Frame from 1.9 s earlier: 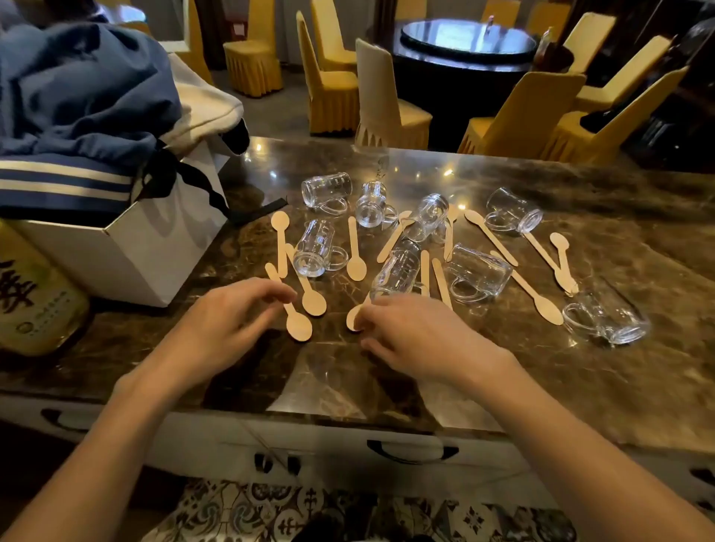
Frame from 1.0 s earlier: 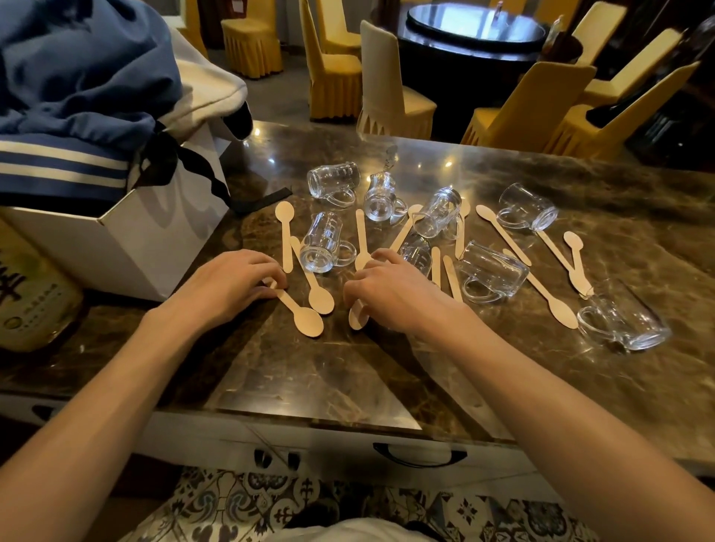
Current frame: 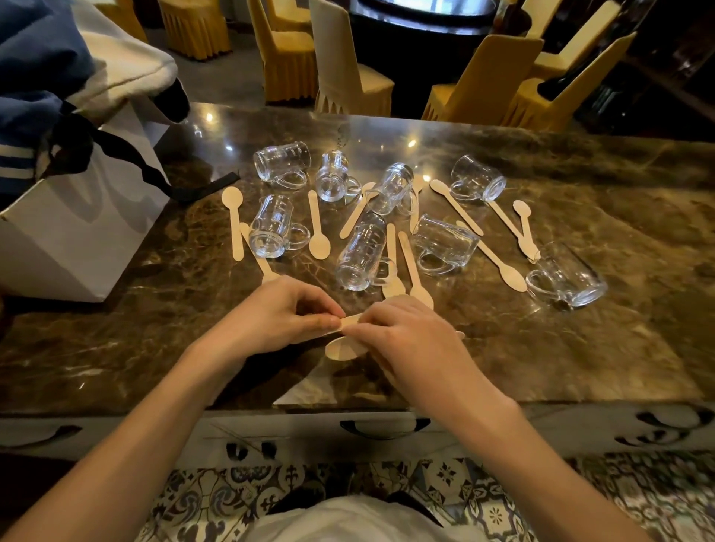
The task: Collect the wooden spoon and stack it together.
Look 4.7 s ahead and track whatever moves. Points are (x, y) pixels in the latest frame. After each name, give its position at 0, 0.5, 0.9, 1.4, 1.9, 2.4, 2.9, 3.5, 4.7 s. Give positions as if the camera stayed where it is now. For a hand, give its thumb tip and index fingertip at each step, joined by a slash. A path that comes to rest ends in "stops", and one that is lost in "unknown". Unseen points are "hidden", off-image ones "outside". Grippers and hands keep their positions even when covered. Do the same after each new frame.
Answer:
wooden spoon: (352, 321) (364, 326) (375, 331) (393, 339) (393, 339) (393, 339) (393, 339) (393, 339) hidden
wooden spoon: (355, 346) (382, 363) (386, 363) (412, 362) stops
wooden spoon: (235, 222) (235, 222) (235, 222) (235, 222) (235, 222) (234, 218) (224, 214) (243, 193) (409, 344)
wooden spoon: (259, 258) (259, 258) (259, 258) (259, 258) (259, 258) (254, 262) (238, 276) (280, 282) (442, 358)
left hand: (345, 325)/(352, 321) (387, 336)/(396, 336) (386, 342)/(392, 336) (342, 297)/(352, 298) (223, 199)/(219, 208) (242, 206)/(224, 218) (228, 208)/(223, 209) (241, 193)/(243, 188) (409, 341)/(409, 340)
right hand: (366, 363)/(341, 330) (376, 354)/(369, 345) (376, 350)/(371, 342) (361, 331)/(358, 322) (270, 277)/(287, 271) (264, 282)/(283, 272) (282, 272)/(281, 268) (330, 266)/(324, 258) (464, 347)/(464, 340)

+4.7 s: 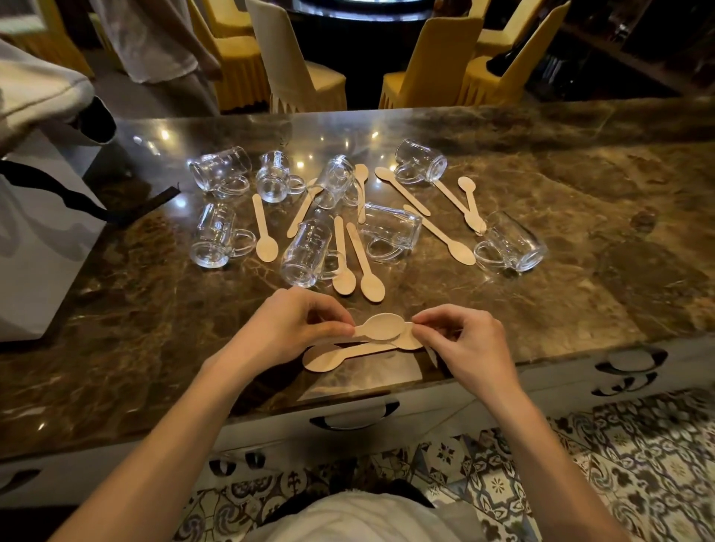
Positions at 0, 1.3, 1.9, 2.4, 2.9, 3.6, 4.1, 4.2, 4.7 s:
wooden spoon: (357, 331) (338, 337) (338, 337) (338, 337) (338, 337) (338, 337) hidden hidden hidden
wooden spoon: (263, 228) (263, 228) (265, 236) (262, 233) (257, 188) (337, 288) (344, 323) (348, 326) (345, 330)
wooden spoon: (364, 263) (364, 263) (361, 254) (358, 259) (363, 243) (346, 326) (355, 339) stops
left hand: (355, 328)/(357, 327) (268, 199)/(254, 203) (268, 219)/(254, 222) (271, 210)/(257, 216) (257, 181)/(261, 178) (322, 288)/(335, 283) (333, 319)/(346, 318) stops
right hand: (412, 326)/(411, 319) (351, 276)/(371, 268) (361, 275)/(372, 263) (365, 276)/(372, 261) (383, 253)/(387, 245) (388, 316)/(390, 307) (389, 328)/(396, 311) (388, 328)/(396, 313) (388, 321)/(394, 315)

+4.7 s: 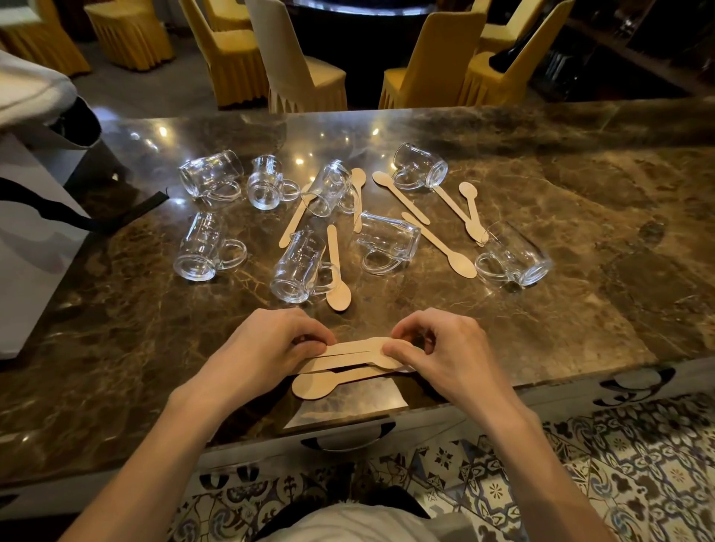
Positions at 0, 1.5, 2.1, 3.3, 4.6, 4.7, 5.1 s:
wooden spoon: (338, 349) (312, 352) stops
wooden spoon: (335, 268) (335, 268) (344, 267) (313, 289) (314, 337) (314, 336) (322, 332)
wooden spoon: (441, 246) (434, 241) (432, 249) (357, 275) (336, 341) (336, 341) (343, 336)
left hand: (326, 340)/(340, 335) (341, 224)/(327, 215) (346, 215)/(338, 222) (257, 276)/(259, 273) (264, 330)/(262, 332) (263, 329)/(261, 328) (251, 277)/(250, 274)
right hand: (383, 343)/(390, 335) (448, 251)/(446, 249) (441, 255)/(435, 250) (388, 289)/(386, 279) (356, 334)/(355, 330) (355, 332)/(352, 328) (352, 259)/(353, 253)

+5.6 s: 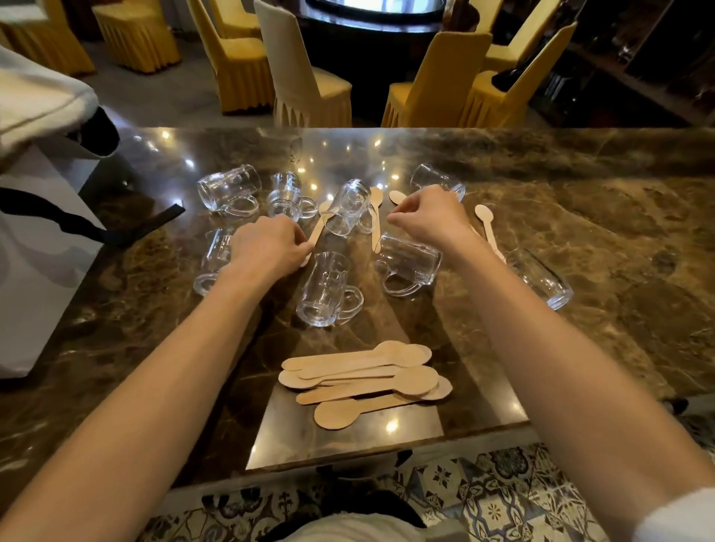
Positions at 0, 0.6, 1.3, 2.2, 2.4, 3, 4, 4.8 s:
wooden spoon: (317, 230) (318, 226) (317, 219) (309, 196) (313, 200) (322, 322) (350, 381) (341, 385)
wooden spoon: (375, 218) (375, 218) (385, 211) (390, 189) (373, 228) (360, 354) (356, 337) (363, 334)
left hand: (314, 240)/(304, 242) (317, 239)/(299, 232) (305, 237)/(307, 239) (297, 220)/(291, 214) (291, 225)/(290, 216) (285, 343)/(298, 332) (314, 391)/(321, 383) (356, 309)/(355, 301)
right hand: (390, 216)/(389, 220) (364, 237)/(390, 223) (387, 238)/(402, 228) (412, 226)/(418, 222) (409, 259)/(411, 252) (407, 347)/(395, 339) (402, 341)/(394, 334) (433, 290)/(431, 285)

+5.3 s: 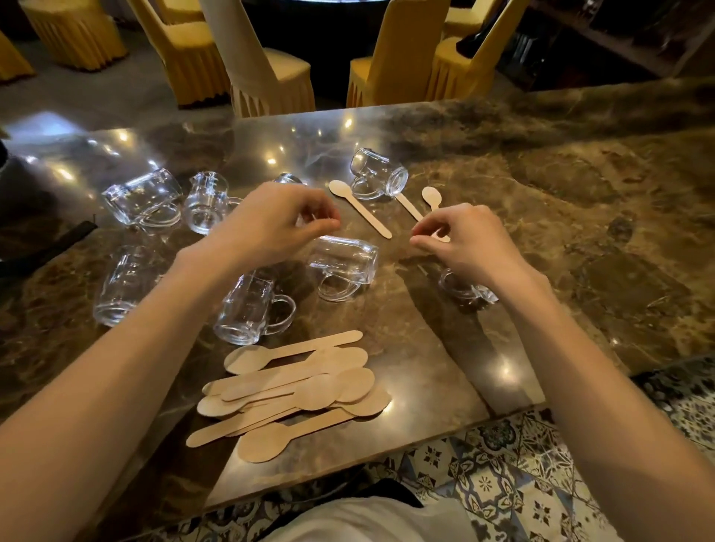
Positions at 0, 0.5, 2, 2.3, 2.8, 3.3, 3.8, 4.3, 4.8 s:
wooden spoon: (360, 208) (369, 215) (362, 194) (345, 165) (262, 241) (226, 312) (258, 385) (264, 376) hidden
wooden spoon: (413, 210) (425, 223) (414, 162) (386, 158) (289, 224) (227, 313) (263, 381) (274, 377) (270, 376)
left hand: (338, 226)/(340, 221) (370, 210)/(377, 199) (384, 166)/(383, 160) (332, 152)/(325, 139) (221, 229)/(223, 221) (187, 327)/(190, 305) (209, 405)/(217, 389) (197, 396)/(211, 378) (186, 375)/(184, 348)
right hand: (409, 237)/(409, 236) (433, 228)/(439, 225) (423, 198)/(433, 197) (397, 204)/(407, 200) (333, 258)/(332, 241) (288, 322)/(284, 306) (301, 371)/(301, 364) (302, 356)/(300, 345) (363, 237)/(366, 238)

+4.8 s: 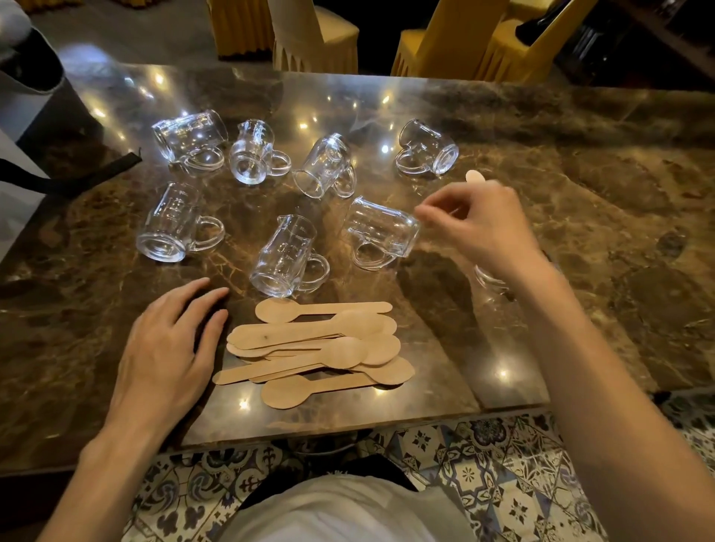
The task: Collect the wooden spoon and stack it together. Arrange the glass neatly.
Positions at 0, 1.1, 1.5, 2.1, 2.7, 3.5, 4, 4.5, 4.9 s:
wooden spoon: (476, 180) (481, 204) (477, 166) (302, 236) (284, 341) (302, 344) stops
left hand: (219, 315)/(218, 290) (223, 318)/(220, 291) (222, 319)/(220, 291) (224, 318)/(219, 290) (223, 319)/(219, 291) (224, 314)/(223, 291) (233, 182)/(232, 159) (271, 148)/(234, 134) (279, 161)/(234, 135)
right hand: (413, 207)/(414, 210) (474, 200)/(498, 200) (473, 162)/(475, 167) (326, 250)/(314, 241) (304, 329)/(295, 327) (312, 295)/(305, 292) (338, 146)/(332, 138) (331, 139)/(329, 123) (329, 151)/(319, 139)

